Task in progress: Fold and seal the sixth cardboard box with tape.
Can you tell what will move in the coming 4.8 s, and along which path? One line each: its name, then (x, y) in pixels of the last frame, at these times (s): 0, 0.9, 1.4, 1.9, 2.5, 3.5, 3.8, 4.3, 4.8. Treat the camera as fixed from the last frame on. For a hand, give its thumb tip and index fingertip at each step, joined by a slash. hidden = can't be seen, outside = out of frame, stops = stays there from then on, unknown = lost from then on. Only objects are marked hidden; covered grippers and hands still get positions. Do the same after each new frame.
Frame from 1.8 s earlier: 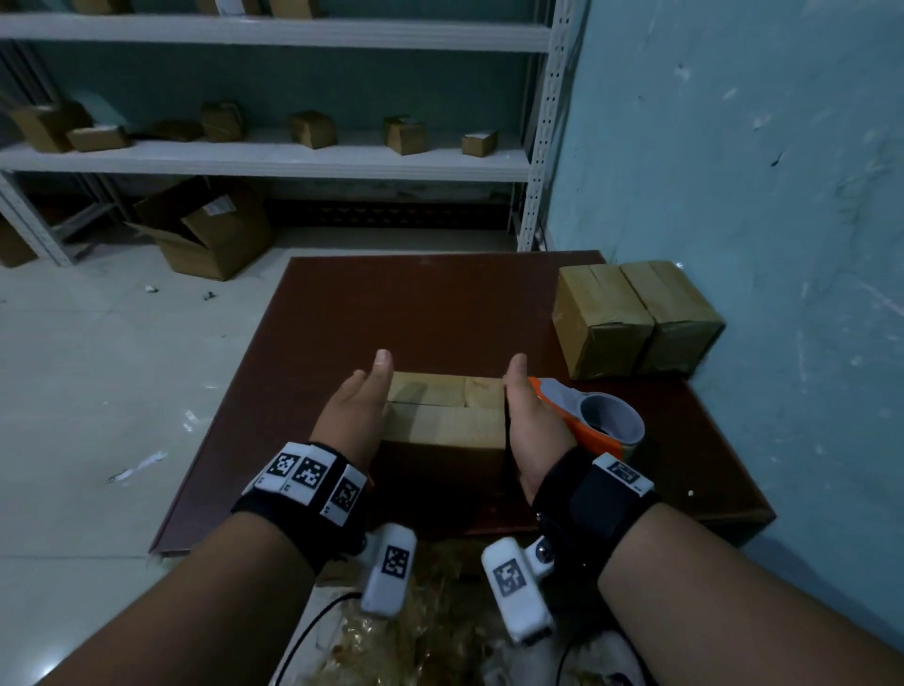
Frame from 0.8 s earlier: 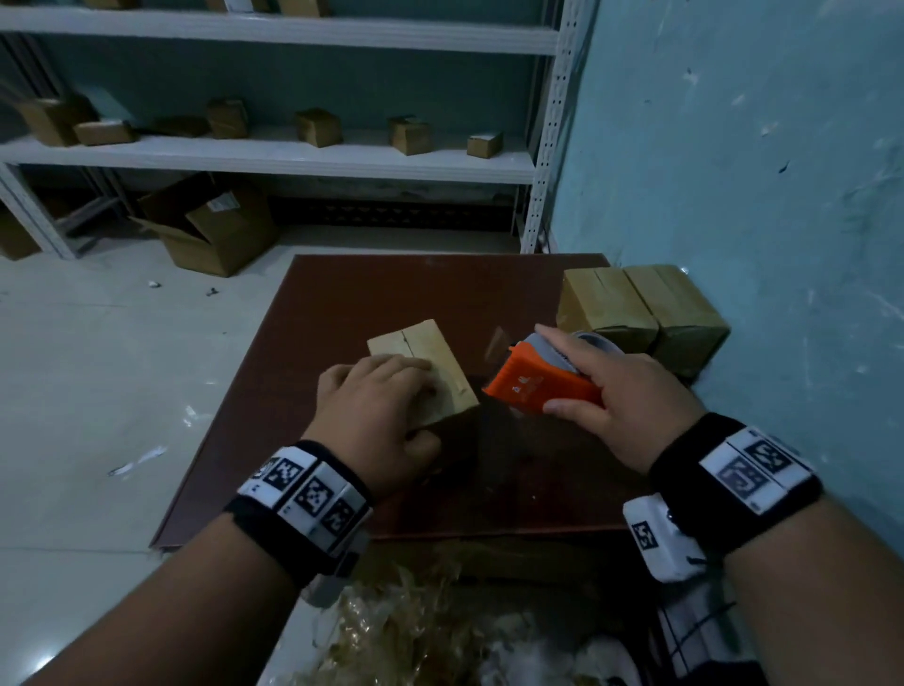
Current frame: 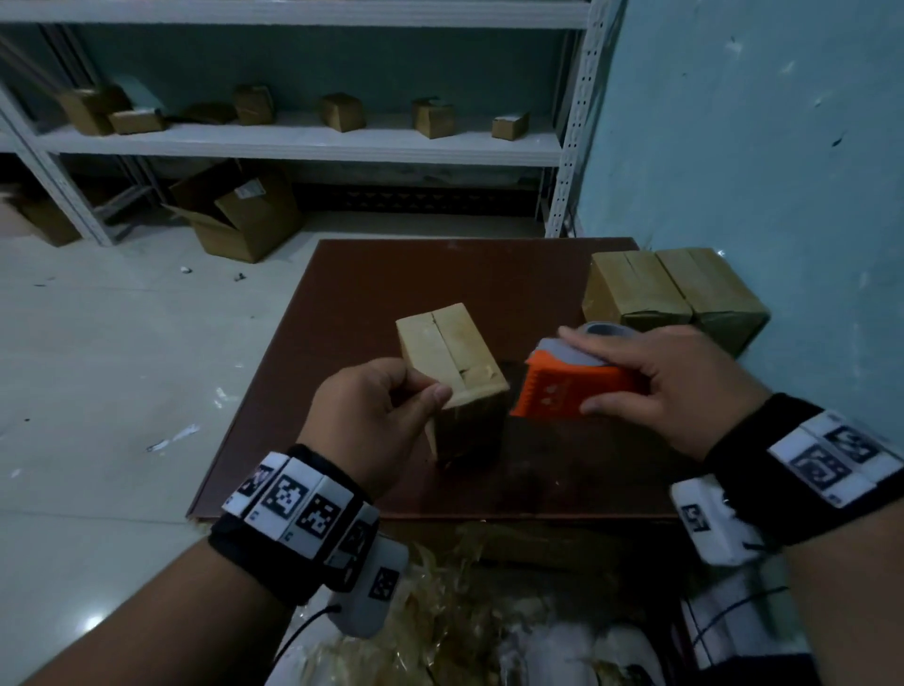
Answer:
small cardboard box: (453, 376) (460, 360) (463, 356) (462, 356) (473, 363) stops
orange and grey tape dispenser: (582, 375) (567, 367) (577, 368) (589, 368) (607, 354) (600, 401) stops
left hand: (450, 392)/(442, 403) (473, 391)/(455, 346) (470, 381)/(480, 355) (468, 388)/(480, 362) (473, 399)/(484, 372) (469, 373)/(441, 334) (439, 370)/(433, 345) (489, 402)/(426, 337) (472, 391)/(428, 349)
right hand: (580, 404)/(560, 322) (556, 392)/(546, 317) (567, 388)/(557, 318) (578, 384)/(568, 317) (599, 356)/(603, 322) (510, 364)/(520, 339) (518, 361)/(522, 337) (481, 400)/(522, 336) (520, 369)/(514, 344)

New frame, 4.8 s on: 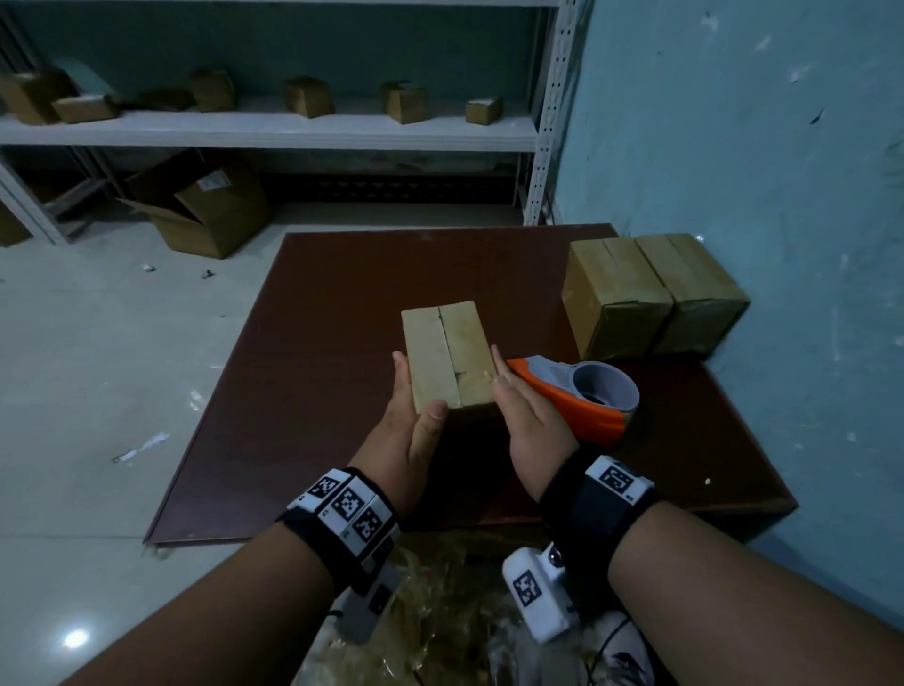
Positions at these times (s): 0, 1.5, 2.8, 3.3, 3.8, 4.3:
small cardboard box: (451, 368) (418, 369) (451, 358) (451, 358) (451, 358) (451, 330)
orange and grey tape dispenser: (579, 396) (554, 387) (563, 372) (566, 377) (541, 367) (536, 360)
left hand: (447, 394)/(401, 349) (481, 409)/(433, 374) (418, 373)/(417, 390) (410, 384)/(398, 393) (413, 366)/(377, 351) (429, 374)/(425, 349)
right hand: (497, 368)/(490, 340) (543, 408)/(560, 353) (566, 398)/(550, 309) (566, 398)/(554, 317) (537, 386)/(533, 311) (534, 377)/(531, 308)

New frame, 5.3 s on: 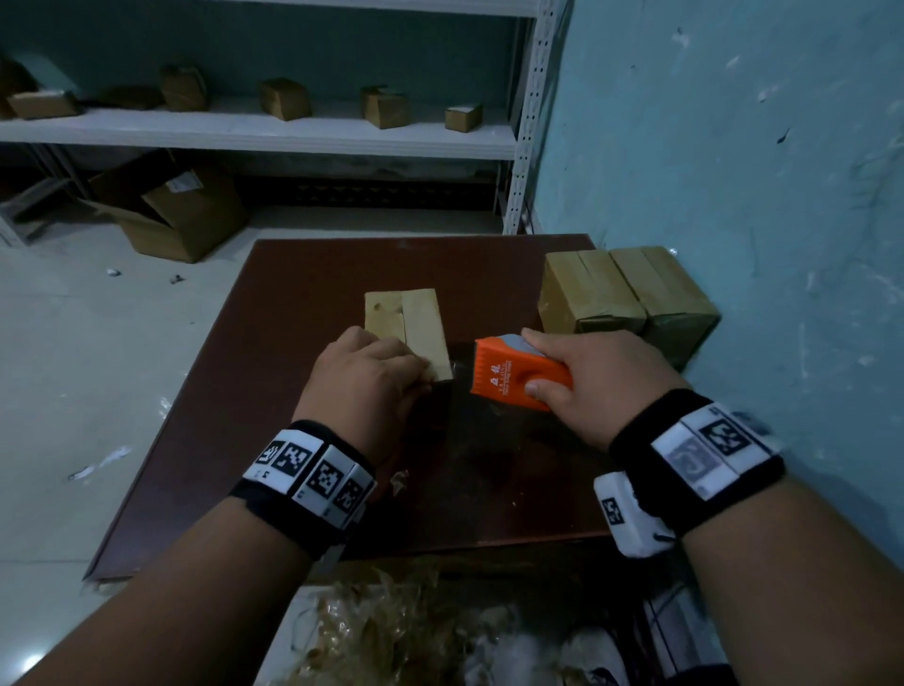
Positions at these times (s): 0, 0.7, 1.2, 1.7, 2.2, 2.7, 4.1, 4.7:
small cardboard box: (410, 351) (415, 360) (432, 375) (432, 378) (431, 379) (435, 378) (425, 384) (426, 375)
orange and grey tape dispenser: (528, 372) (527, 386) (556, 394) stops
left hand: (424, 387)/(431, 376) (436, 409)/(447, 398) (455, 447)/(461, 432) (432, 404)/(397, 340) (412, 371)/(382, 332) (427, 393)/(436, 358) unknown
right hand: (522, 377)/(524, 318) (518, 410)/(533, 356) (470, 410)/(479, 407) (469, 395)/(480, 411) (474, 388)/(466, 414) (446, 419)/(459, 352) (453, 413)/(470, 352) (479, 357)/(473, 324)

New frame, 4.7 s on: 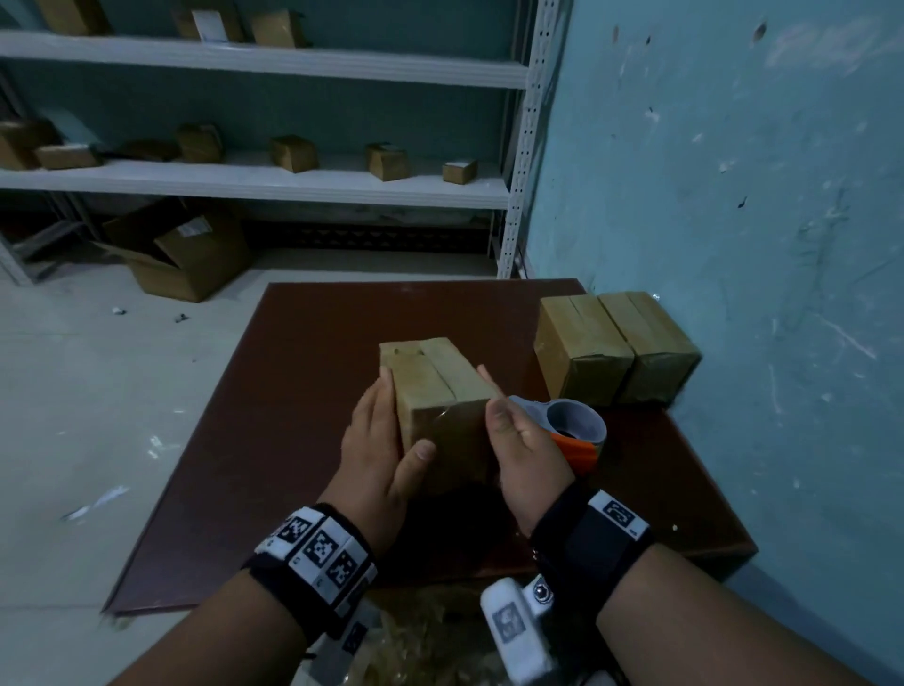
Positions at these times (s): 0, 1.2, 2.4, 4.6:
small cardboard box: (439, 410) (516, 313) (530, 350) (530, 350)
orange and grey tape dispenser: (562, 431) (562, 431) (551, 424) (693, 441)
left hand: (428, 430)/(389, 362) (509, 309)/(477, 284) (495, 402)/(477, 390) (642, 427)/(606, 396)
right hand: (485, 394)/(478, 364) (562, 323)/(558, 316) (546, 462)/(564, 446) (693, 461)/(687, 438)

